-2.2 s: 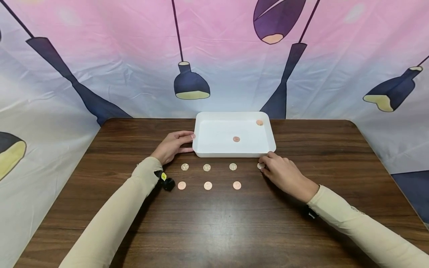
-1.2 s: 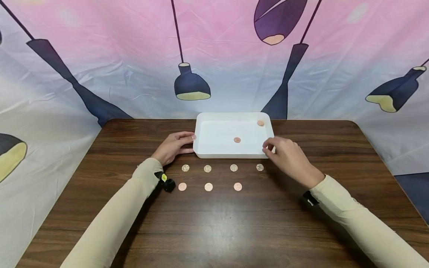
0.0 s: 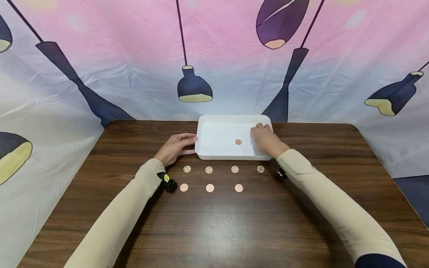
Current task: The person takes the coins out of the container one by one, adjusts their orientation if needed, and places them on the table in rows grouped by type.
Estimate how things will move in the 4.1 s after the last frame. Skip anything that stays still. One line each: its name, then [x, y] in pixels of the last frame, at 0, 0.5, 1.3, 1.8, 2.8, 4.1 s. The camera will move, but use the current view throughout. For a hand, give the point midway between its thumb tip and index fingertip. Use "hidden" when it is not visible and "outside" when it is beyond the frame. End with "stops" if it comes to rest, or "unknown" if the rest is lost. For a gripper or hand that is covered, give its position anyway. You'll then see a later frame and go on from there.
copper coin: hidden [245, 140] [245, 141] [246, 141] [248, 142] [263, 163]
right hand: [250, 135] [243, 141] [240, 142] [240, 143] [241, 142] [257, 165]

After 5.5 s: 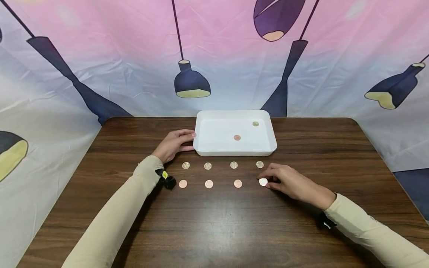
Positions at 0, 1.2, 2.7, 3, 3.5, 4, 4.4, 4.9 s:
gold coin: [255, 124] [255, 124] [253, 125] [246, 131] stops
right hand: [257, 183] [261, 162] [249, 125] [242, 132] [241, 132] [240, 133] stops

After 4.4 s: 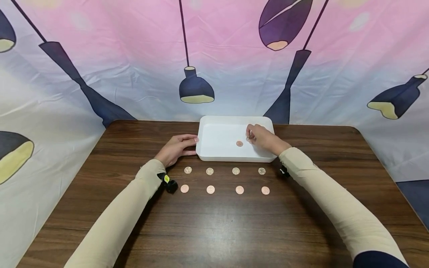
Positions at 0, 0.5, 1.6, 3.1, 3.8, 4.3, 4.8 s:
gold coin: [249, 138] [249, 139] [248, 140] [273, 148] [284, 168] stops
right hand: [244, 139] [243, 141] [243, 142] [266, 150] [277, 169] stops

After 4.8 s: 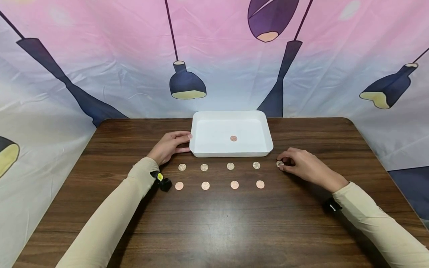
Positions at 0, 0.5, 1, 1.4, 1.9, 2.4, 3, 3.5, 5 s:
copper coin: [233, 138] [233, 138] [233, 138] [233, 138] [233, 139] [234, 139] [234, 140] [236, 141] [262, 149]
right hand: [275, 164] [274, 160] [251, 135] [235, 138] [228, 140] [228, 141] [229, 141] [228, 142] [255, 151]

